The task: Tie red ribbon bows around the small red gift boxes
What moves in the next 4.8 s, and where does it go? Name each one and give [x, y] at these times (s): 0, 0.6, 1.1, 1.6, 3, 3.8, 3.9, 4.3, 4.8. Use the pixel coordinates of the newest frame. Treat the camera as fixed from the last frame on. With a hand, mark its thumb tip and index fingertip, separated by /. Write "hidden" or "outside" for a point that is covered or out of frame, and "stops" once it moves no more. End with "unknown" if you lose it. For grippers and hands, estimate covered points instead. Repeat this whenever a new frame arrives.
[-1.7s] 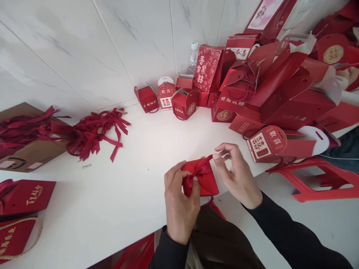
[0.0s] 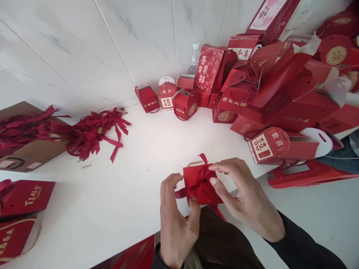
red satin ribbon: [198, 183] [199, 184] [202, 181] [201, 179] [206, 179] [202, 176] [202, 178] stops
left hand: [188, 193]/[185, 178] [192, 200]/[184, 185] [187, 190]/[194, 190] [188, 193]/[186, 181] [193, 191]/[191, 187] [197, 186]/[198, 186] [193, 185]/[196, 189] [198, 189]/[198, 187] [185, 183]/[185, 190]
right hand: [216, 178]/[210, 168] [212, 175]/[207, 166] [217, 173]/[219, 178] [217, 172]/[214, 162] [219, 179]/[214, 176] [205, 177]/[204, 185] [205, 175]/[205, 185] [205, 177]/[204, 185] [205, 182]/[205, 187]

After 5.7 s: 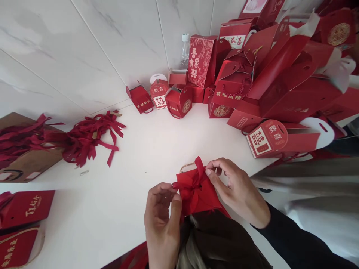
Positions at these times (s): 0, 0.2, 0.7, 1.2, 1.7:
red satin ribbon: [195, 185] [195, 186] [194, 183] [198, 177] [196, 174]
left hand: [176, 193]/[170, 188] [178, 192]/[171, 183] [177, 189]/[178, 183] [192, 183]/[196, 179] [183, 181]/[186, 171]
right hand: [209, 170]/[208, 173] [207, 173]/[203, 166] [209, 173]/[207, 174] [206, 174]/[201, 168] [208, 174]/[203, 168]

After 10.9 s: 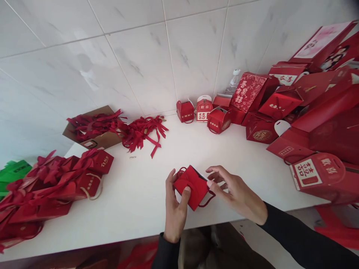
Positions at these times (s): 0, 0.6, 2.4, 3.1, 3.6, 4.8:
small red gift box with red cord handles: [192, 187] [197, 183] [205, 190] [205, 189] [206, 188] [201, 191]
red satin ribbon: hidden hidden hidden [226, 184] [224, 179] [252, 174]
left hand: [186, 185]/[175, 170] [159, 172]/[161, 171] [200, 207]/[197, 172] [200, 191]/[203, 176] [200, 183]/[203, 184] [193, 191]/[187, 182]
right hand: [209, 179]/[206, 175] [211, 169]/[210, 175] unknown

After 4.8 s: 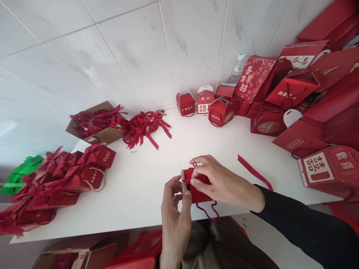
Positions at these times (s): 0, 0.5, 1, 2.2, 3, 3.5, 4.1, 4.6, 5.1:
small red gift box with red cord handles: [197, 186] [197, 186] [200, 186] [204, 184] [204, 183] [207, 184] [206, 184] [206, 187] [211, 187]
red satin ribbon: [251, 170] [250, 170] [250, 169] [214, 177] [213, 177] [214, 181] [222, 186] [226, 171] [229, 164]
left hand: [187, 186]/[183, 177] [188, 186]/[182, 178] [180, 181]/[176, 180] [184, 179]/[183, 173] [201, 182]/[189, 166] [195, 178]/[198, 172] [191, 177]/[198, 173] [182, 175]/[188, 174] [194, 172]/[197, 174]
right hand: [193, 179]/[195, 186] [193, 182]/[196, 190] [195, 177]/[190, 174] [224, 164]/[228, 175] [222, 180]/[217, 181] [217, 181]/[223, 188] [230, 181]/[226, 183] [231, 163]/[228, 176] [235, 146]/[222, 159]

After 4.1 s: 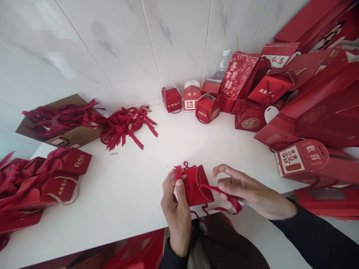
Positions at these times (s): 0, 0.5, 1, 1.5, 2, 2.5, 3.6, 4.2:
small red gift box with red cord handles: [195, 186] [195, 190] [199, 192] [201, 191] [201, 194] [202, 192] [198, 187] [203, 187]
red satin ribbon: [210, 188] [214, 171] [217, 165] [176, 170] [189, 176] [192, 181] [196, 183] [200, 181]
left hand: [179, 180]/[186, 175] [169, 179]/[175, 177] [181, 176]/[185, 177] [194, 169]/[194, 193] [193, 175]/[193, 174] [188, 179]/[195, 168] [169, 185]/[175, 184] [182, 183]/[184, 172]
right hand: [219, 182]/[214, 183] [219, 162]/[216, 176] [224, 146]/[210, 160] [188, 194]/[168, 166] [200, 175]/[197, 182] [196, 172]/[191, 175] [224, 169]/[225, 175] [223, 160]/[225, 170]

